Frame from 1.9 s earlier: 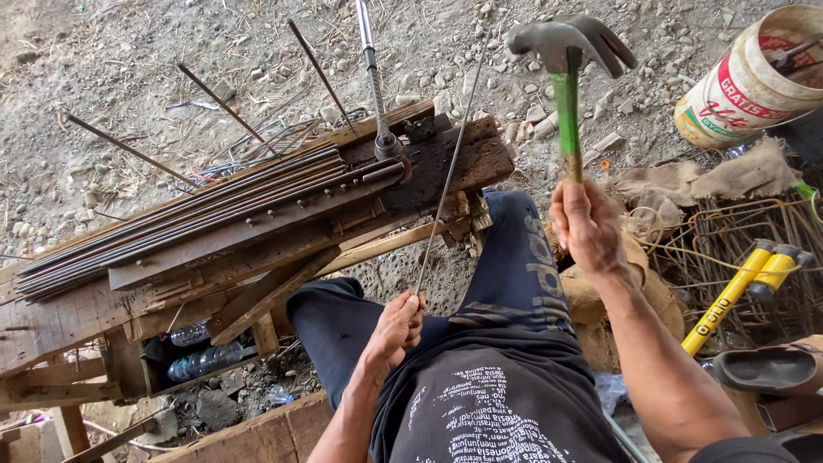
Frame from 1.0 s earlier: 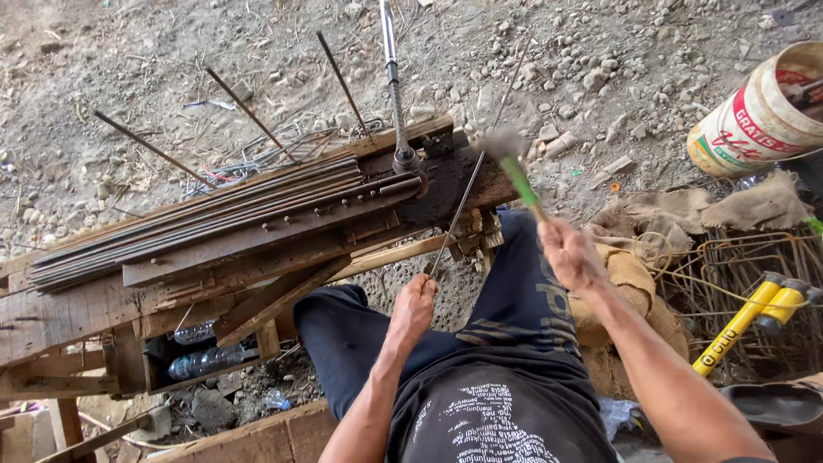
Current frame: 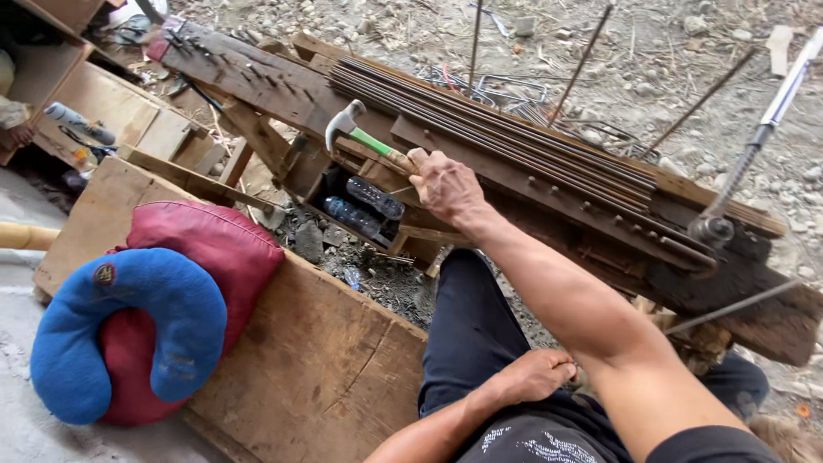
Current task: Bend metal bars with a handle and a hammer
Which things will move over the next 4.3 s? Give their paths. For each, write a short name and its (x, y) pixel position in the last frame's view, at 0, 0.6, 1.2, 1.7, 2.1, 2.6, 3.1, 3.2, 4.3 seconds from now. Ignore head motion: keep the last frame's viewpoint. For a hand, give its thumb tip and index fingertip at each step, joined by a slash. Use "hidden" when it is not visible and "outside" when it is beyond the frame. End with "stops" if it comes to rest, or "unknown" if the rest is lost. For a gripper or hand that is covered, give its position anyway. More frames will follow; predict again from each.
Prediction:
claw hammer with green handle: (383, 150) (404, 162) stops
thin metal bar: (688, 323) (673, 329) (690, 353) (601, 267) (602, 263) (536, 173) (569, 186) stops
left hand: (573, 367)/(568, 379) (543, 349)/(543, 356) (477, 288)/(475, 303) (454, 198)/(449, 210) (429, 193)/(429, 203) (415, 122)/(415, 97) (558, 191)/(560, 176) (559, 192)/(559, 178) (572, 193)/(566, 181)
right hand: (418, 176)/(415, 159) (592, 214)/(588, 192) outside (787, 369)/(781, 351) (809, 373)/(799, 353) (730, 272)/(728, 268) (728, 266)/(728, 264) (725, 265)/(724, 263) (768, 208)/(748, 179)

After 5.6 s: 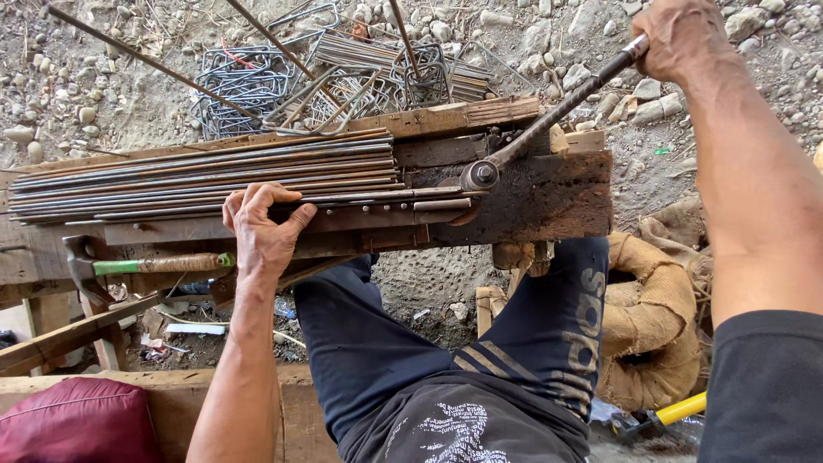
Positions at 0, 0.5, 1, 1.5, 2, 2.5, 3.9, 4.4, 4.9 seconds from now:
thin metal bar: (302, 199) (305, 197) (308, 195) (310, 188) (309, 195) (324, 199) (655, 255) (612, 222) (562, 184)
long metal bending handle: (624, 58) (653, 76) (683, 246) (650, 329) (694, 228) (442, 50) stops
left hand: (316, 208)/(300, 198) (315, 208)/(300, 199) (317, 201)/(299, 197) (318, 197)/(300, 192) (314, 207)/(300, 198) (312, 205)/(306, 197) (353, 254)/(354, 238) (270, 264)/(271, 252) (306, 229)/(305, 210)
right hand: (653, 52)/(649, 54) (671, 75)/(692, 69) (677, 254)/(710, 282) (632, 326)/(660, 336) (663, 261)/(721, 209) (471, 222)/(480, 214) (618, 224)/(614, 208) (641, 240)/(643, 225) (591, 193)/(590, 190)

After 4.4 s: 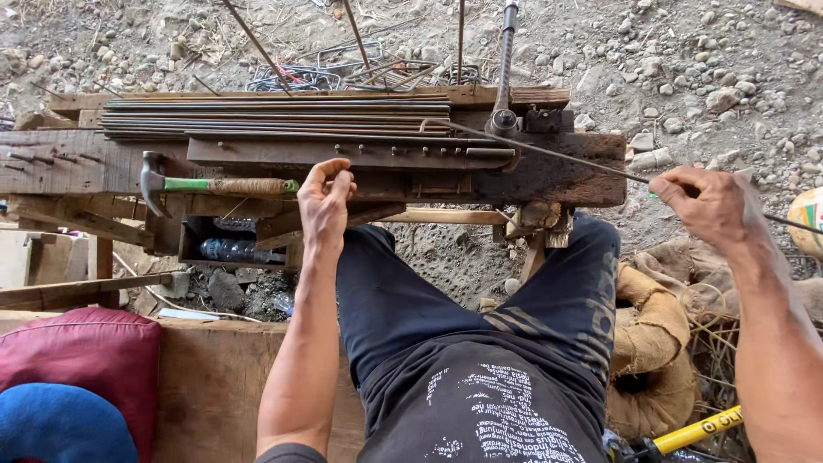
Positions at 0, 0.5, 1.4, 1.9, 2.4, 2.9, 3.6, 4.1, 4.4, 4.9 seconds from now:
thin metal bar: (630, 176) (589, 149) (576, 150) (563, 151) (570, 149) (556, 152) (526, 163) (538, 219) (532, 222) (510, 219)
long metal bending handle: (509, 28) (509, 28) (509, 28) (509, 28) (546, 57) (647, 85) (680, 135) (686, 202) (687, 194) (682, 258)
left hand: (348, 172)/(350, 164) (378, 155)/(381, 137) (398, 170)/(394, 144) (399, 168)/(394, 147) (397, 167)/(393, 147) (398, 165)/(394, 147) (398, 172)/(394, 149) (577, 374)/(590, 381) (561, 382)/(557, 403) (470, 370)/(466, 389)
right hand: (654, 187)/(655, 181) (613, 154)/(611, 156) (596, 157)/(593, 153) (538, 80)/(499, 64) (550, 63)/(549, 71) (674, 85)/(677, 92) (711, 119)/(721, 119) (689, 203)/(720, 224) (681, 207)/(735, 204) (665, 269)/(697, 284)

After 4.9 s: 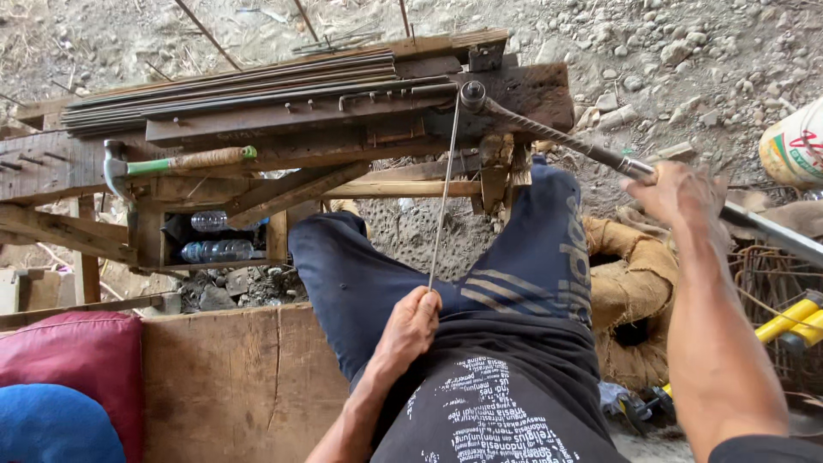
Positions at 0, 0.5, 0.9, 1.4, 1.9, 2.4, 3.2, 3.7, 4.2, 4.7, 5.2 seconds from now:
thin metal bar: (453, 141) (458, 139) (459, 137) (461, 140) (454, 70) (406, 42) (386, 41) outside outside outside (487, 5)
long metal bending handle: (626, 165) (627, 139) (624, 133) (625, 126) (632, 119) (634, 93) outside stops
left hand: (438, 296)/(436, 315) (473, 299)/(475, 314) (493, 295)/(490, 311) (497, 297)/(495, 309) (472, 125)/(488, 139) (516, 247)/(507, 255) (489, 225)/(484, 222) outside/(398, 17) outside/(395, 36) outside/(400, 25) outside/(396, 36)
right hand: (618, 185)/(650, 195) (620, 150)/(661, 145) (623, 145)/(665, 153) (625, 141)/(662, 147) (633, 126)/(663, 131) (534, 105)/(513, 93) (440, 141)/(423, 133) outside/(581, 13) outside outside/(613, 21) (586, 19)/(586, 37)

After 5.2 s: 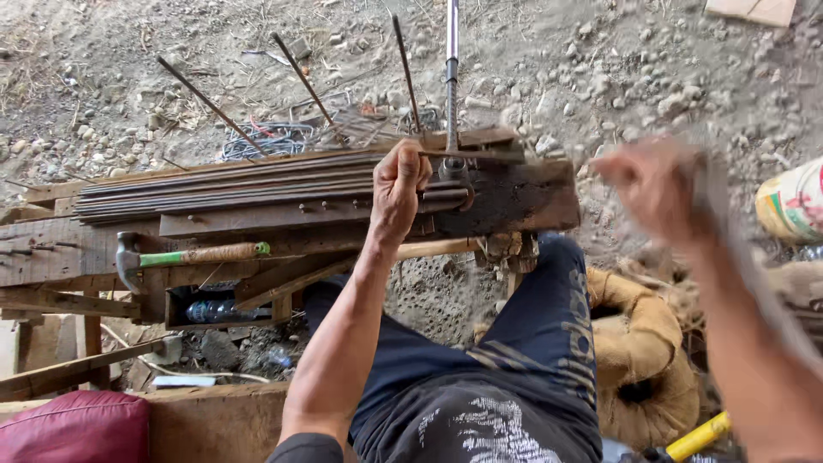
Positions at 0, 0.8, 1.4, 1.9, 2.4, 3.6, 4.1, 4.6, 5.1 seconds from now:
thin metal bar: (502, 156) (550, 176) (497, 194) (487, 185) (482, 186) (489, 187) (491, 187) (476, 208) (469, 237)
long metal bending handle: (451, 67) (451, 67) (451, 67) (451, 67) (451, 67) (563, 101) (585, 117) (624, 183) (630, 245)
left hand: (406, 152)/(412, 183) (429, 218)/(444, 200) (417, 274)/(411, 242) (415, 263)/(409, 233) (412, 264)/(408, 230) (418, 264)/(406, 234) (414, 264)/(404, 233) (411, 263)/(401, 229) (411, 261)/(402, 226)
right hand: (598, 167)/(597, 177) (626, 190)/(633, 193) (537, 187)/(552, 200) (517, 180)/(530, 191) (508, 183)/(523, 193) (572, 101)/(564, 98) (595, 122)/(605, 120) (613, 187)/(648, 191) (618, 255)/(646, 260)

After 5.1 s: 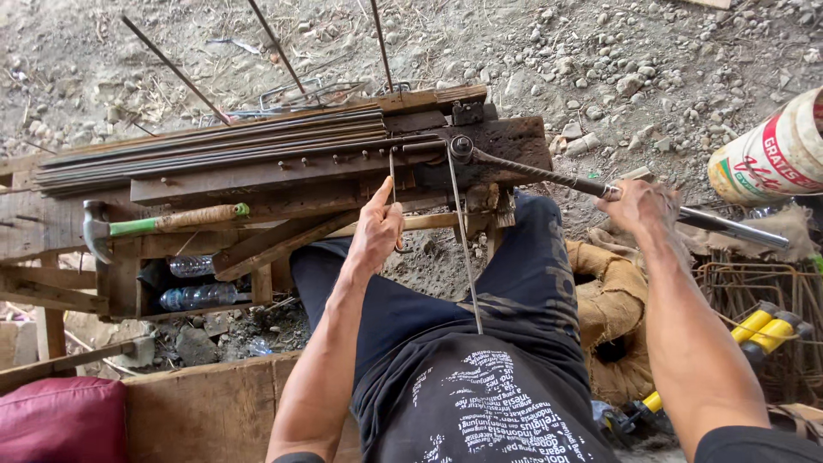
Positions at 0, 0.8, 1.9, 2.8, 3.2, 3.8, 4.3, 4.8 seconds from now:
thin metal bar: (454, 180) (452, 182) (454, 175) (457, 160) (461, 135) (454, 94) (422, 83) (426, 86)
long metal bending handle: (602, 192) (601, 200) (606, 198) (600, 170) outside stops
left hand: (399, 204)/(388, 176) (395, 234)/(392, 183) (393, 235)/(391, 208) (463, 269)/(479, 245) (479, 213)/(487, 172) (380, 87)/(382, 87) (355, 65)/(359, 69) (352, 75)/(363, 69)
right hand: (591, 203)/(616, 207) (593, 215)/(617, 224) (597, 214)/(621, 220) (576, 191)/(586, 155) (480, 181)/(470, 168) (463, 45)/(473, 62) outside (417, 0)/(445, 27)

